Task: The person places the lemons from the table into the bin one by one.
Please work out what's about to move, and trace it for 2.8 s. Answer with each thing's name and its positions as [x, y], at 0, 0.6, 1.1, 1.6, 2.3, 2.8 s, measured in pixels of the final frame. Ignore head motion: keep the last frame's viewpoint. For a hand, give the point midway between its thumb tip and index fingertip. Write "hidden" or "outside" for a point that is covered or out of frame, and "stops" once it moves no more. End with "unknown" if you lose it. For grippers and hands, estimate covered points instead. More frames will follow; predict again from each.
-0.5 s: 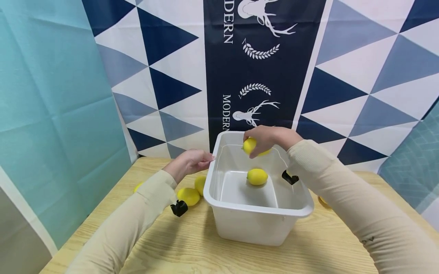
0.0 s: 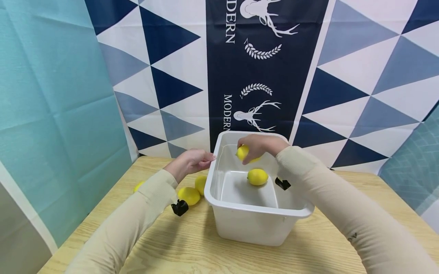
yellow lemon: [246, 154] [243, 165] [244, 189] stops
right hand: [248, 157] [246, 168] [246, 161] [268, 158] [294, 160] [309, 169]

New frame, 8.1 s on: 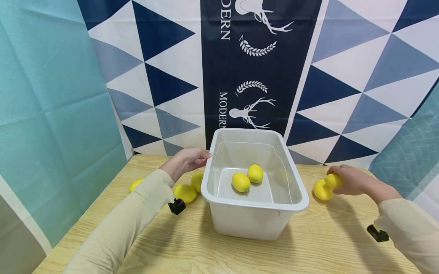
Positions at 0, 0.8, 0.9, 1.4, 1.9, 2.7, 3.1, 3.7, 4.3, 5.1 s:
yellow lemon: [335, 181] [327, 175] [326, 175] [324, 171] [327, 169] [323, 167] [318, 163] [313, 159] [305, 154] [294, 148]
right hand: [338, 184] [330, 179] [329, 178] [327, 175] [329, 173] [324, 171] [319, 169] [314, 165] [306, 158] [296, 154]

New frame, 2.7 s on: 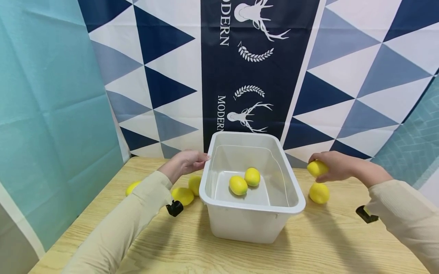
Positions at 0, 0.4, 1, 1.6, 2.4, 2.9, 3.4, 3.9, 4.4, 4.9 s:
yellow lemon: [318, 169] [314, 166] [309, 161] [301, 156] [291, 151] [284, 150] [275, 152] [262, 152] [253, 152] [245, 149]
right hand: [319, 174] [315, 171] [309, 167] [302, 160] [293, 156] [286, 156] [275, 157] [262, 157] [254, 157] [248, 153]

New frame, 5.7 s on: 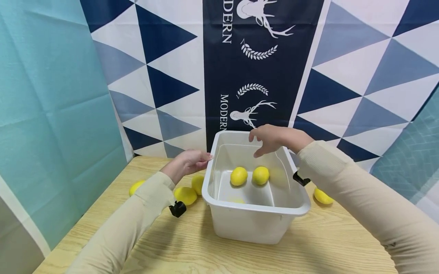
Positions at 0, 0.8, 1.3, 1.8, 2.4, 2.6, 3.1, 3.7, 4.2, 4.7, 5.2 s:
yellow lemon: [323, 196] [323, 196] [323, 196] [323, 196] [323, 196] [323, 196] [323, 196] [320, 192] [322, 194] [327, 198] [331, 202]
right hand: [259, 150] [283, 152] [300, 158] [315, 168] [331, 184] [332, 188] [328, 191] [322, 188] [321, 192] [324, 196] [328, 203]

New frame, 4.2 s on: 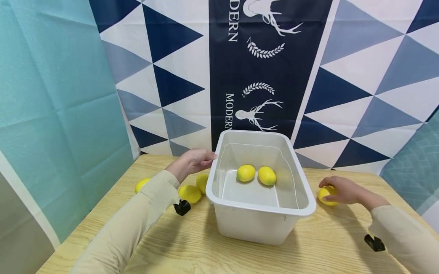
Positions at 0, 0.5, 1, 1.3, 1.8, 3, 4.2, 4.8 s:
yellow lemon: [329, 196] [332, 199] [333, 202] [333, 204] [334, 204] [332, 190] [327, 178] [325, 175]
right hand: [328, 194] [331, 198] [336, 205] [336, 207] [339, 208] [335, 194] [328, 181] [326, 180]

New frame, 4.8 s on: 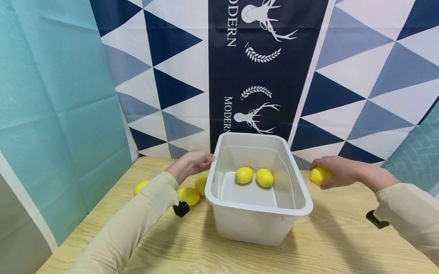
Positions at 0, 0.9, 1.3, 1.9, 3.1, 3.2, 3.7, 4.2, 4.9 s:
yellow lemon: [321, 176] [323, 165] [315, 158] [298, 148] [267, 137] [264, 136] [252, 139] [247, 180] [247, 180]
right hand: [323, 180] [325, 172] [316, 163] [300, 153] [269, 141] [267, 141] [256, 143] [251, 148] [282, 151]

